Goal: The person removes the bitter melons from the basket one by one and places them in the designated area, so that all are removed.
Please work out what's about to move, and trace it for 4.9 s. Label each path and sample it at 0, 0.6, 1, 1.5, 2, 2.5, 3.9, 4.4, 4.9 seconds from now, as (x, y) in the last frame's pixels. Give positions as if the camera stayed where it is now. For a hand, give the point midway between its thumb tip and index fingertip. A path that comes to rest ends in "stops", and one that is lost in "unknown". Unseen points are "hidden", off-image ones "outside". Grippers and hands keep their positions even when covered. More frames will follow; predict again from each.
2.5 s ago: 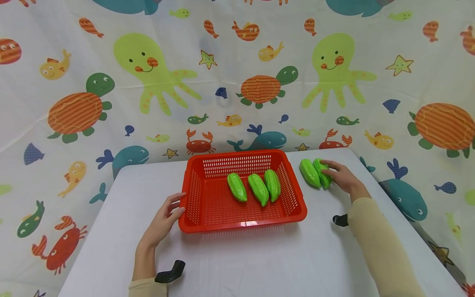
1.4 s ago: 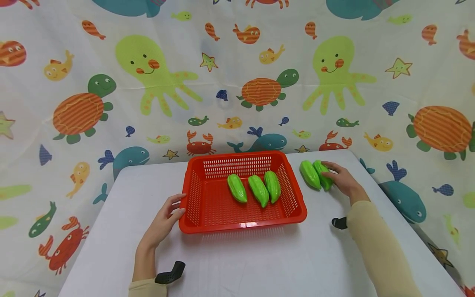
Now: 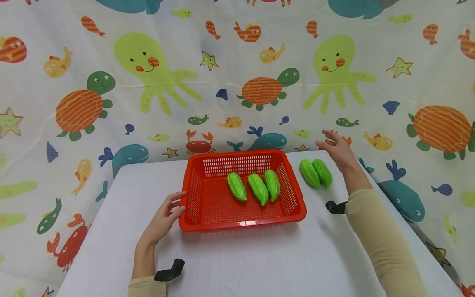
right hand: (316, 136) (300, 124) (291, 122) (279, 124) (264, 132) (251, 137) (229, 156) (227, 164) (225, 169)

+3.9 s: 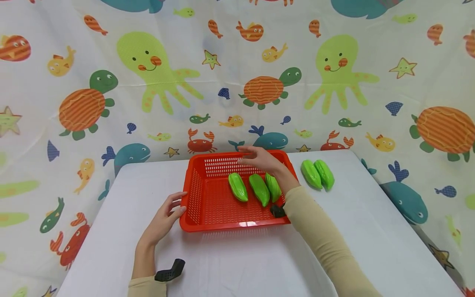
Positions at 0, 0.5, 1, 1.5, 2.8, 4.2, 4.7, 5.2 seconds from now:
green bitter melon: (238, 186) (238, 186) (238, 186) (238, 186) (239, 187) (239, 186) (237, 181) (236, 173)
right hand: (232, 156) (230, 163) (228, 168) (228, 169) (229, 183) (227, 185) (225, 179) (224, 171)

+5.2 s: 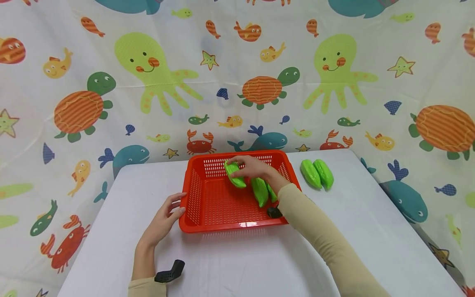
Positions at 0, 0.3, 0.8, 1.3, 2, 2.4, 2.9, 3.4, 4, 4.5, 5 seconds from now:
green bitter melon: (235, 174) (234, 172) (239, 165) (247, 157) (277, 147) (293, 146) (316, 152) (332, 159) (341, 172) stops
right hand: (224, 171) (224, 169) (229, 161) (239, 150) (271, 140) (289, 139) (312, 145) (328, 151) (336, 166) unknown

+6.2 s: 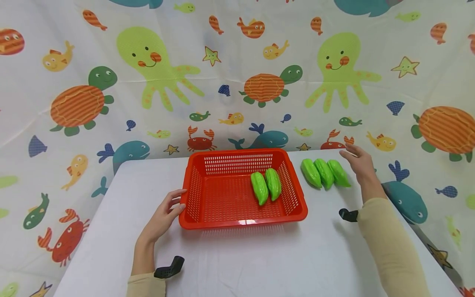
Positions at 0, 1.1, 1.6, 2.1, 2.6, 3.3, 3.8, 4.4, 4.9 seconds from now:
right hand: (341, 146) (307, 129) (291, 131) (277, 133) (267, 135) (257, 142) (251, 157) (252, 164) (251, 172)

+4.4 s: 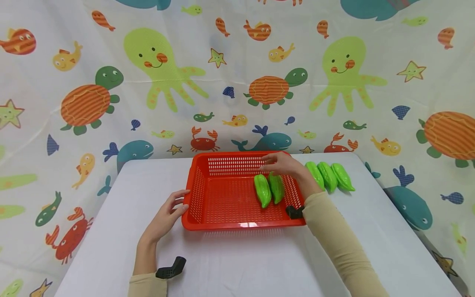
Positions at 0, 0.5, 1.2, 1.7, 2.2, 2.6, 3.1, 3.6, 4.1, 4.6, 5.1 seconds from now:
green bitter melon: (263, 191) (263, 191) (261, 191) (258, 191) (258, 188) (258, 185) (258, 174) (263, 161) (273, 154) (288, 153) (308, 164)
right hand: (256, 166) (254, 174) (250, 186) (247, 187) (245, 186) (245, 183) (246, 169) (254, 154) (265, 144) (281, 143) (302, 154)

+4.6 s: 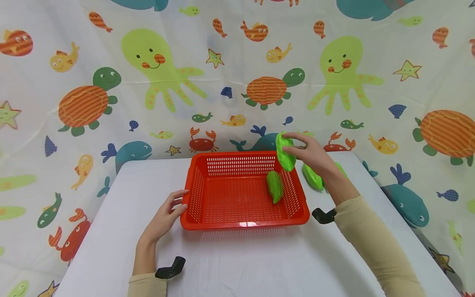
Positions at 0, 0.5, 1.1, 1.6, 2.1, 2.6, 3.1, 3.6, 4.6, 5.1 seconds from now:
green bitter melon: (286, 153) (306, 163) (322, 181) (329, 191) (334, 204) (334, 209) (332, 208) stops
right hand: (279, 142) (300, 154) (317, 171) (325, 182) (328, 195) (326, 201) (323, 201) (324, 199) (326, 197) (332, 184)

